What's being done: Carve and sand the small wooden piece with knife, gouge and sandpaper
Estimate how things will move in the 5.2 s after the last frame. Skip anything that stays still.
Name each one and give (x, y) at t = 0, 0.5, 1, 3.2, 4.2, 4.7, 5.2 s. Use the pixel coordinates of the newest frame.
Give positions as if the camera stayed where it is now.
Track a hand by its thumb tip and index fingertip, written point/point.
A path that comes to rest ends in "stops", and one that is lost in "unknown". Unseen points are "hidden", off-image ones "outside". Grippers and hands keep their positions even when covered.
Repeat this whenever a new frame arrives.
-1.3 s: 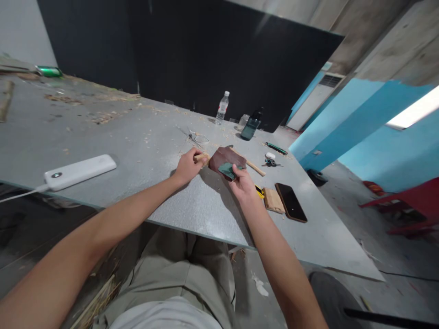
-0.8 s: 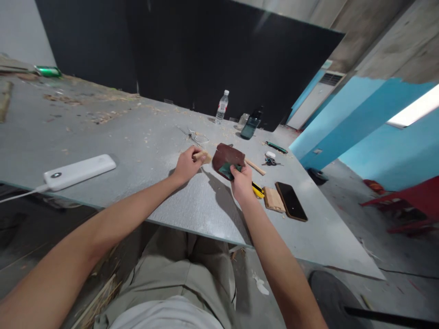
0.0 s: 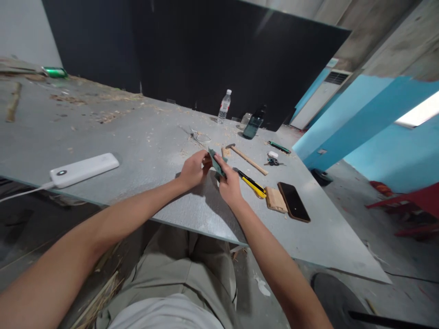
brown sandpaper sheet with green backing: (216, 162) (221, 163) (226, 160) (235, 161) (235, 162) (234, 162) (231, 160)
small wooden piece: (206, 161) (211, 162) (212, 158) (214, 162) (209, 164) (207, 172) (207, 173)
left hand: (210, 164)/(211, 161) (211, 164)/(212, 161) (210, 160)/(211, 156) (214, 164)/(213, 161) (209, 163)/(208, 156) (206, 168)/(207, 167) (217, 171)/(216, 172)
right hand: (218, 178)/(212, 157) (220, 178)/(215, 156) (223, 174)/(220, 152) (244, 171)/(248, 167) (246, 172)/(248, 165) (242, 172)/(245, 166) unknown

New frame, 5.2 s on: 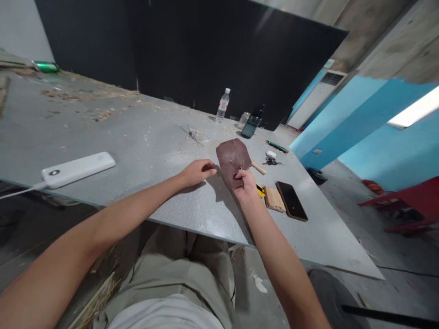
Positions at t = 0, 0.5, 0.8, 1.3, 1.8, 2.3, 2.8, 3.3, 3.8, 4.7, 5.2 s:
brown sandpaper sheet with green backing: (230, 159) (226, 157) (222, 152) (222, 152) (221, 153) (221, 169) (228, 168) (233, 161) (230, 153) (223, 157) (217, 149)
left hand: (215, 171)/(215, 172) (214, 167)/(212, 166) (209, 161)/(208, 161) (209, 161)/(208, 160) (209, 161)/(209, 156) (211, 168)/(210, 161) (215, 168)/(213, 164) (216, 182)/(221, 164) (220, 177)/(219, 162) (219, 166)/(217, 164) (213, 163)/(212, 161)

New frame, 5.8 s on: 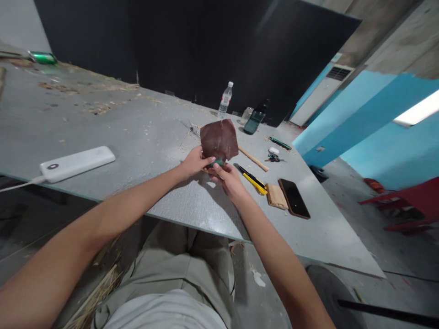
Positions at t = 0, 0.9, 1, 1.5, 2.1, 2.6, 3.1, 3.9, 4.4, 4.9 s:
brown sandpaper sheet with green backing: (219, 142) (223, 148) (223, 147) (226, 154) (240, 155) (210, 167) (209, 165) (210, 170) (214, 172) (216, 173)
left hand: (217, 158)/(214, 154) (226, 172)/(221, 170) (225, 170)/(221, 169) (224, 169)/(221, 174) (209, 157)/(209, 156) (205, 170)/(201, 169) (208, 171)/(204, 170) (205, 169)/(201, 169) (205, 168)/(206, 165) (204, 171)/(208, 164)
right hand: (213, 163)/(212, 164) (219, 160)/(220, 166) (219, 159)/(219, 166) (220, 159)/(217, 161) (232, 157)/(233, 156) (218, 179)/(210, 163) (215, 176)/(209, 163) (220, 182)/(209, 167) (225, 182)/(210, 167) (226, 181)/(213, 164)

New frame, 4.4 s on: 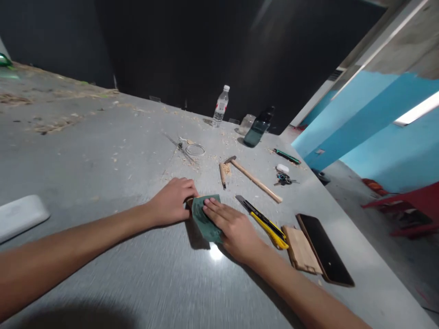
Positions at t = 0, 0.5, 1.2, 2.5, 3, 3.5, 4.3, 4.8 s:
brown sandpaper sheet with green backing: (207, 218) (210, 221) (214, 208) (207, 221) (206, 224) (207, 224) (210, 216) (211, 222)
small wooden piece: hidden hidden (196, 205) hidden hidden hidden (196, 215) (194, 219)
left hand: (195, 209)/(197, 205) (194, 216)/(199, 204) (195, 208)/(197, 205) (200, 210)/(193, 216) (198, 213)/(191, 217) (197, 212)/(191, 218) (194, 213)/(192, 220) (196, 214)/(195, 220)
right hand: (225, 232)/(201, 211) (226, 232)/(206, 208) (218, 224)/(211, 194) (217, 234)/(209, 199) (218, 235)/(207, 201) (218, 237)/(209, 202) (221, 234)/(212, 197) (220, 239)/(214, 202)

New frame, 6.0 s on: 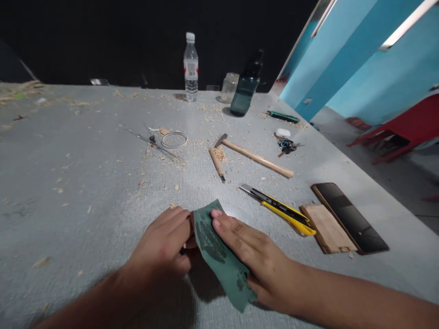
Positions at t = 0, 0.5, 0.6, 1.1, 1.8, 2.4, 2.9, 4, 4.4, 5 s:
brown sandpaper sheet with green backing: (220, 252) (220, 258) (220, 242) (217, 260) (215, 255) (210, 241) (208, 234) (214, 256) (220, 239) (220, 244)
small wooden piece: (190, 243) (191, 237) (191, 236) hidden hidden hidden hidden hidden (195, 234) (192, 234)
left hand: (192, 234)/(187, 247) (191, 234)/(187, 246) (192, 233)/(188, 244) (193, 239)/(191, 248) (191, 234)/(190, 241) (196, 231)/(194, 238) (191, 229)/(193, 233) (194, 233)/(189, 245) (194, 232)/(192, 240) (193, 232)/(188, 241)
right hand: (237, 264)/(220, 224) (236, 266)/(218, 227) (238, 262)/(218, 223) (239, 266)/(214, 231) (237, 261)/(213, 229) (233, 252)/(207, 225) (232, 249)/(205, 221) (232, 259)/(207, 229) (234, 249)/(209, 220) (232, 254)/(213, 221)

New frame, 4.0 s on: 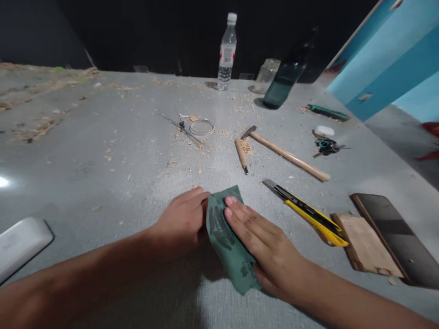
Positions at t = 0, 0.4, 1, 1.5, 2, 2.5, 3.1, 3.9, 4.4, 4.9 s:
brown sandpaper sheet with green backing: (230, 238) (237, 225) (237, 228) (252, 205) (233, 222) (230, 226) (225, 245) (235, 223) (229, 233) (233, 231)
right hand: (246, 246)/(229, 211) (249, 238)/(231, 204) (247, 241)/(234, 205) (250, 227)/(242, 192) (246, 235)/(230, 203) (244, 240)/(228, 207) (244, 250)/(223, 221) (248, 237)/(233, 206) (245, 244)/(227, 213) (244, 243)/(229, 212)

